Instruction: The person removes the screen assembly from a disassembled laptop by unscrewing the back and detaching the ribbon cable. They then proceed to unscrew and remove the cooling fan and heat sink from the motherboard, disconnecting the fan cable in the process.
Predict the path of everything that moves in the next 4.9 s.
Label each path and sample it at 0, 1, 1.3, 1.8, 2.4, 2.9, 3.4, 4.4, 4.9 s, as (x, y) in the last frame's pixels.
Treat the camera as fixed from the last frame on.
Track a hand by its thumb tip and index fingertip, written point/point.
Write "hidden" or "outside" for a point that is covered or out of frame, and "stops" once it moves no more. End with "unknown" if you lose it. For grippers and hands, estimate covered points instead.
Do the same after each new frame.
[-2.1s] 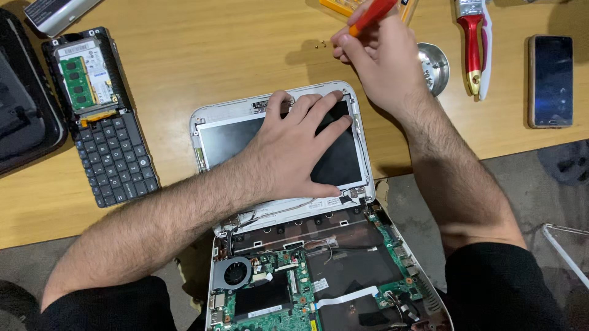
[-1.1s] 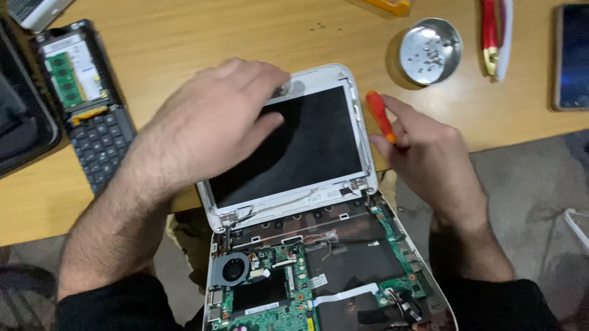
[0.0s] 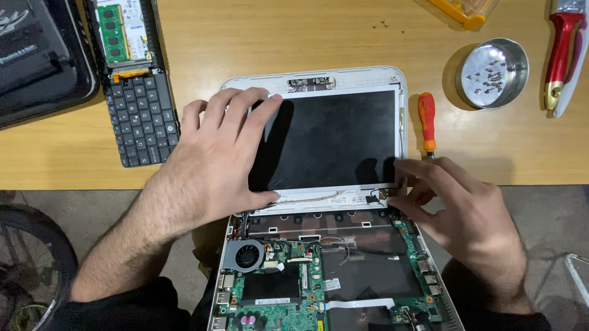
laptop LCD screen panel: (322, 143) (321, 142) (323, 139) (326, 149) (342, 184) (323, 250) (324, 260) (325, 257) (328, 255)
left hand: (274, 199)/(272, 98) (270, 202)/(280, 113) (271, 198)/(278, 112) (286, 165)/(258, 71) (226, 200)/(232, 183) (225, 253)/(235, 251) (304, 212)/(354, 180) (346, 217)/(337, 207) (344, 195)/(335, 199)
right hand: (394, 203)/(397, 168) (389, 194)/(395, 163) (393, 195)/(406, 143) (408, 154)/(409, 135) (432, 192)/(453, 187) (426, 243)/(414, 236) (409, 237)/(414, 234) (420, 257)/(397, 234) (420, 149)/(436, 138)

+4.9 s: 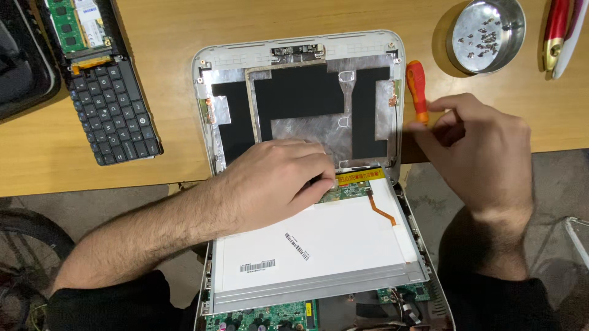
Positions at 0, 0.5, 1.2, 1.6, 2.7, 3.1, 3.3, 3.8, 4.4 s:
red and orange screwdriver: (418, 96) (411, 155) (377, 154) (381, 154) (384, 162) (384, 164) (386, 164) (384, 168) (385, 172)
right hand: (411, 123)/(428, 110) (377, 191)/(387, 163) (349, 184)/(376, 138) (351, 187)/(382, 145) (356, 183)/(388, 154) (357, 188)/(389, 158) (357, 189)/(391, 160) (356, 190)/(388, 161) (359, 193)/(388, 165)

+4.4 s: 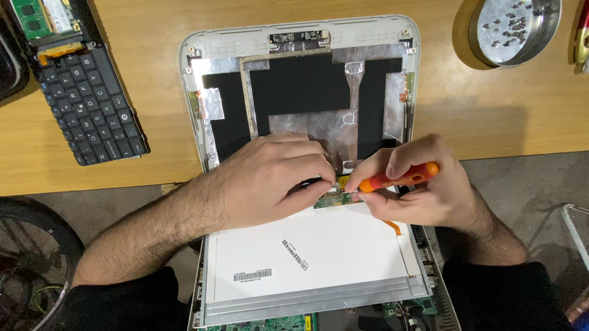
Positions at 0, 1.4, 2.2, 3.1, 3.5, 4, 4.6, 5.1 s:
red and orange screwdriver: (396, 178) (363, 180) (355, 181) (410, 168) (455, 128) (432, 95) (439, 132) (439, 132)
laptop LCD screen panel: (313, 251) (309, 251) (308, 250) (308, 252) (308, 252) (308, 252) (298, 248) (311, 121)
left hand: (329, 182)/(327, 183) (326, 180)/(326, 185) (323, 178)/(325, 183) (312, 180)/(335, 176) (327, 166)/(326, 158) (280, 166)/(274, 108) (207, 211)/(211, 200) (199, 178)/(206, 180)
right hand: (364, 197)/(399, 170) (353, 206)/(383, 171) (349, 204)/(379, 186) (382, 187)/(439, 154) (430, 132)/(482, 61) (423, 110)/(455, 49) (399, 205)/(382, 196) (435, 153)/(428, 134)

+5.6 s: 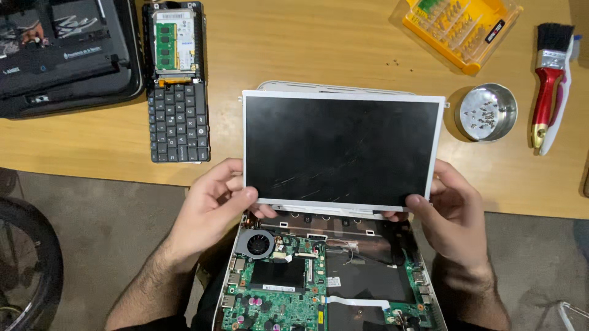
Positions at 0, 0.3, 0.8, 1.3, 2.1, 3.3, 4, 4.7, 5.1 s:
laptop LCD screen panel: (341, 150) (313, 101) (306, 1) (305, 1) (305, 1) hidden hidden hidden hidden
opened white laptop chassis: (327, 223) (327, 223) (327, 223) (327, 223) (329, 214) (351, 124) (341, 128) (320, 123) (332, 126)
left hand: (257, 191)/(264, 174) (228, 143)/(237, 131) (234, 35)/(236, 44) (238, 72)/(217, 30) (254, 134)/(232, 76) (254, 43)/(241, 0) (302, 240)/(274, 143) (287, 217)/(245, 142) (292, 224)/(250, 142)
right hand: (407, 198)/(408, 163) (408, 204)/(415, 141) (405, 205)/(398, 198) (396, 204)/(393, 200) (425, 208)/(428, 215) (407, 243)/(424, 161) (390, 242)/(429, 200) (375, 219)/(395, 199) (448, 188)/(452, 175)

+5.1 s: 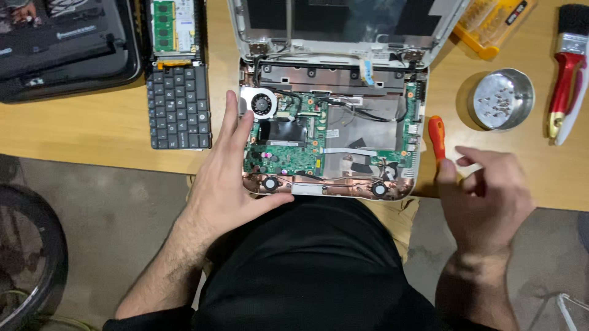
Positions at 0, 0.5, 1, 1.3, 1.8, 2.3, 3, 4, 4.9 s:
red and orange screwdriver: (438, 143) (447, 155) (412, 111) (418, 117) (413, 113) (410, 122) (408, 127) (418, 117) (389, 149)
opened white laptop chassis: (334, 95) (350, 105) (348, 110) stops
left hand: (293, 199)/(249, 109) (310, 205)/(261, 119) (323, 190)/(299, 150) (353, 193)/(338, 161) (389, 209)/(386, 166) (395, 214)/(392, 172) (394, 211)/(389, 169) (396, 212)/(383, 160) (356, 196)/(335, 172)
right hand: (454, 164)/(458, 150) (439, 172)/(454, 152) (397, 135)/(407, 112) (407, 139)/(411, 124) (410, 135)/(415, 118) (409, 144)/(407, 125) (407, 148)/(404, 131) (412, 141)/(413, 121) (367, 162)/(378, 148)

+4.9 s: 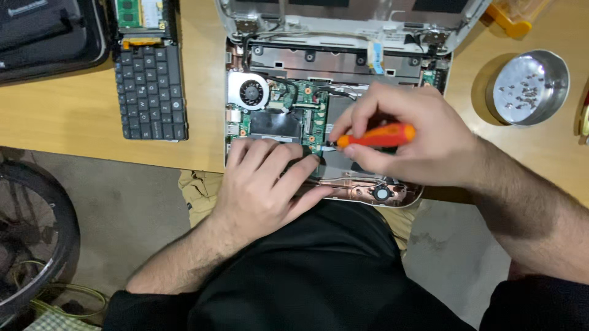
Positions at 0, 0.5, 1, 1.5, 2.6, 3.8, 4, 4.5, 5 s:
red and orange screwdriver: (374, 137) (359, 112) (352, 122) (354, 123) (361, 117) (359, 125) (355, 128) (355, 130) (362, 117)
left hand: (336, 188)/(313, 162) (339, 199)/(316, 162) stops
right hand: (346, 152)/(358, 136) (330, 143)/(339, 115) (324, 152)/(333, 126) (326, 152)/(334, 128) (329, 141)/(342, 120) (329, 150)/(339, 127) (327, 156)/(336, 134) (327, 157)/(334, 135) (328, 142)/(343, 120)

